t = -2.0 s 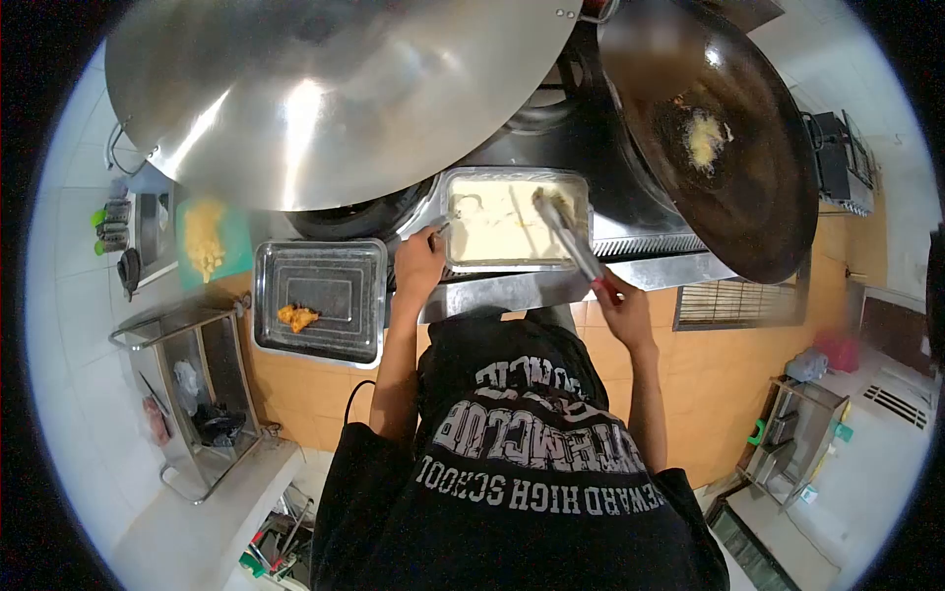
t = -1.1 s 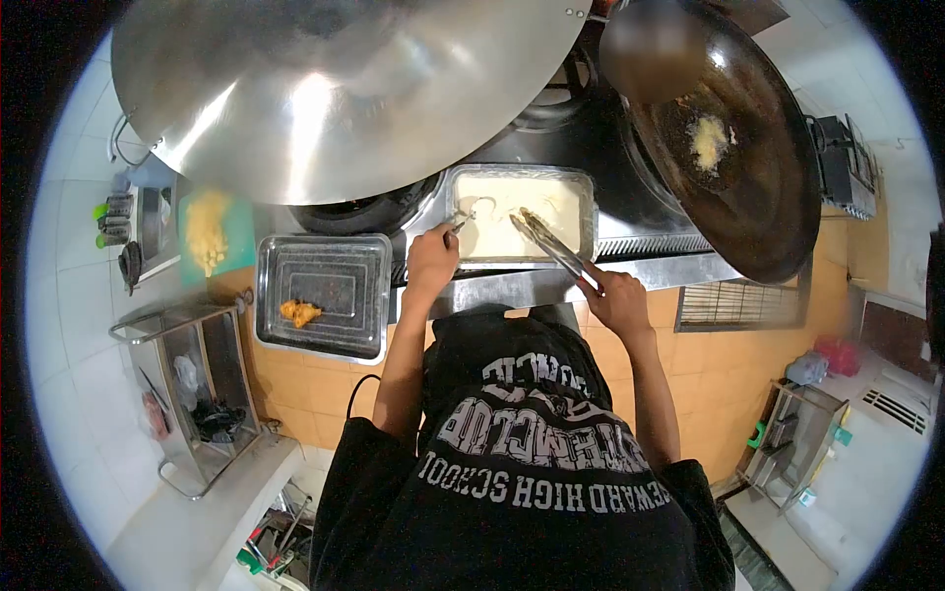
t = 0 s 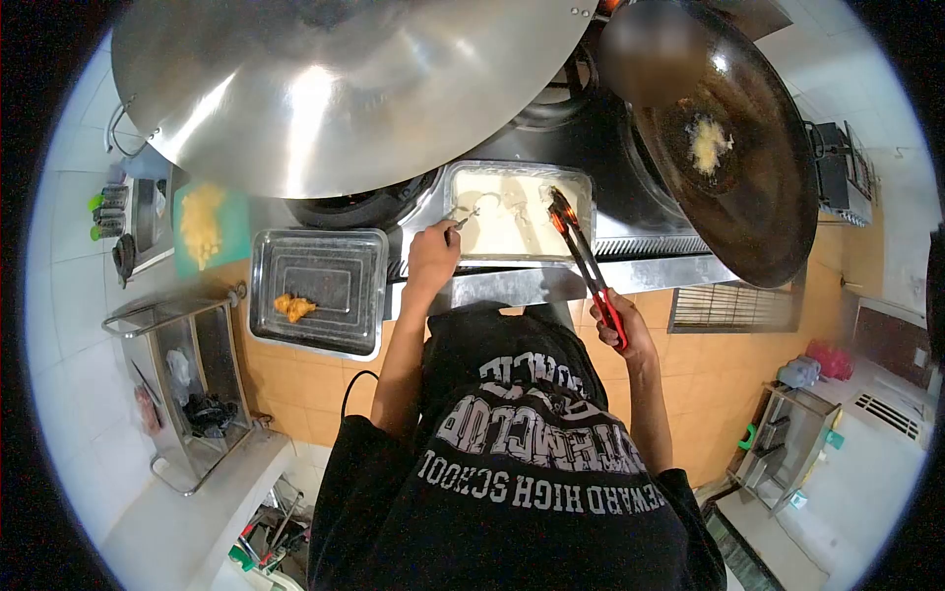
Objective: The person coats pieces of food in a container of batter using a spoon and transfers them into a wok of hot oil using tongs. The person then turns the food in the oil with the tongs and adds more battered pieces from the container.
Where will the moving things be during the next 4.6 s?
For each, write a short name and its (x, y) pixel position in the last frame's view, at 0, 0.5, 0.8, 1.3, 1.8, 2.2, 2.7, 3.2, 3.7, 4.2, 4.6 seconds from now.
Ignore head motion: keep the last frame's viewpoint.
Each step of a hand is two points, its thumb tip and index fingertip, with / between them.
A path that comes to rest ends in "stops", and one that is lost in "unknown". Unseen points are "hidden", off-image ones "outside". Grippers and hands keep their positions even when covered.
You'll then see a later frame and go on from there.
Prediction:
metal tongs with red handles: (585, 263) (582, 266) (579, 266) (580, 267) (578, 264) (581, 257) (789, 225) (744, 184) (775, 194) (784, 197) (783, 189)
metal spoon: (467, 219) (475, 208) (488, 206) (509, 210) (499, 204) (483, 192) (500, 188) (522, 205) (521, 216) (527, 213) (523, 221)
battered food piece: hidden (547, 193) (546, 195) (550, 191) (553, 189) (554, 177) (766, 94) (675, 153) (714, 172) (729, 166) (721, 164)
left hand: (453, 229)/(456, 223) (452, 222)/(455, 216) (464, 220)/(469, 213) (486, 221)/(500, 222) (475, 219)/(487, 217) (451, 213)/(469, 208) (473, 208)/(485, 205) (509, 223)/(515, 219) (512, 239)/(519, 232) (517, 239)/(522, 231) (513, 247)/(519, 240)
right hand: (614, 285)/(600, 299) (611, 291)/(595, 300) (610, 293)/(591, 300) (607, 299)/(578, 294) (602, 300)/(574, 294) (609, 297)/(579, 292) (805, 272)/(775, 248) (762, 196)/(766, 212) (792, 209)/(792, 199) (801, 215)/(802, 202) (798, 206)/(802, 204)

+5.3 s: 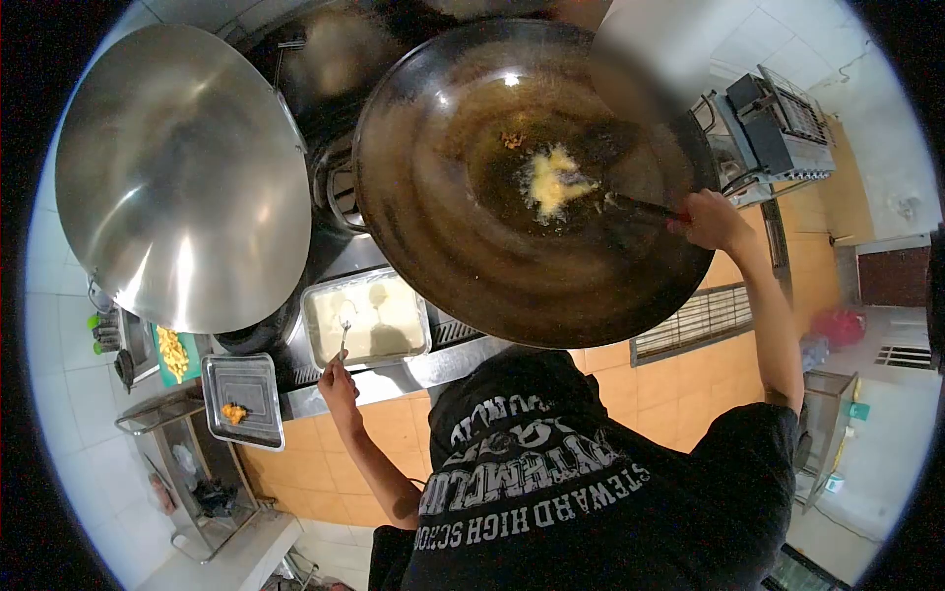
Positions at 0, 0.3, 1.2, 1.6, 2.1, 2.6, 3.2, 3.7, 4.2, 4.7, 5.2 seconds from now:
metal tongs with red handles: (647, 208) (654, 225) (646, 207) (636, 229) (391, 383) (368, 375) (372, 377) (372, 376) (374, 365) (388, 343) (404, 330)
metal spoon: (346, 332) (347, 331) (339, 334) (322, 332) (306, 362) (338, 347) (329, 344) (325, 338) (319, 329) (323, 333) (328, 327)
right hand: (672, 222)/(688, 218) (681, 232)/(694, 228) (688, 217)/(680, 248) (701, 246)/(644, 257) (424, 414)/(422, 434) (387, 395)/(391, 417) (389, 399)/(395, 418) (390, 399)/(393, 417) (392, 394)/(397, 406) (412, 372)/(416, 389) (421, 368)/(426, 359)

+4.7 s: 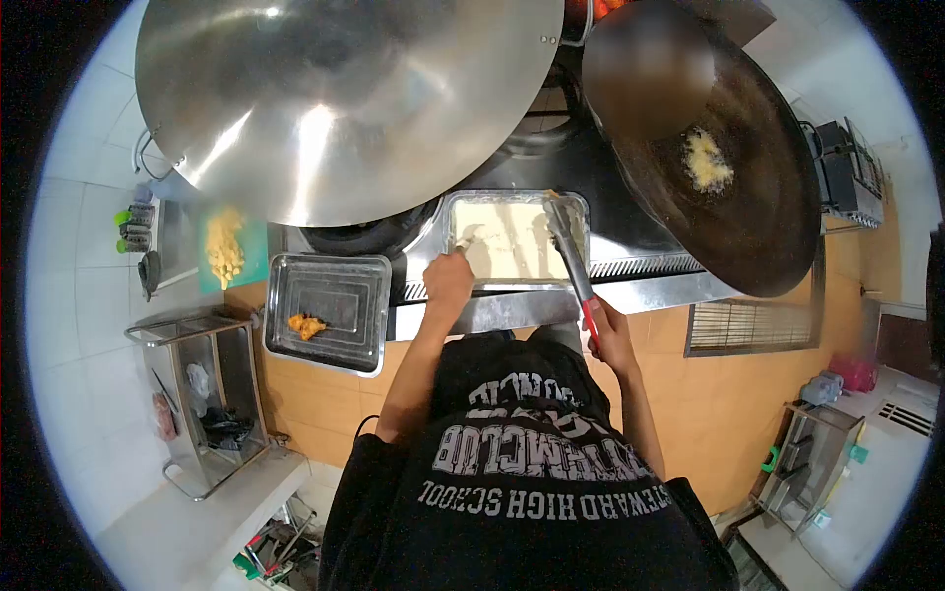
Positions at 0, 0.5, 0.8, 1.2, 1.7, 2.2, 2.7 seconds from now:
metal tongs with red handles: (571, 262) (585, 253) (587, 253) (579, 271) (590, 267) (566, 266) (588, 253)
metal spoon: (468, 244) (481, 237) (513, 239) (492, 234) (498, 262) (504, 257) (486, 246)
left hand: (465, 261)/(461, 259) (472, 250)/(475, 251) (506, 248)/(505, 252) (475, 250)/(474, 252) (490, 271)/(491, 275) (490, 263)/(496, 267) (479, 254)/(479, 259)
right hand: (599, 293)/(586, 315) (608, 291)/(596, 287) (605, 292)/(596, 287) (599, 307)/(583, 314) (613, 306)/(599, 306) (593, 304)/(580, 291) (612, 289)/(596, 280)

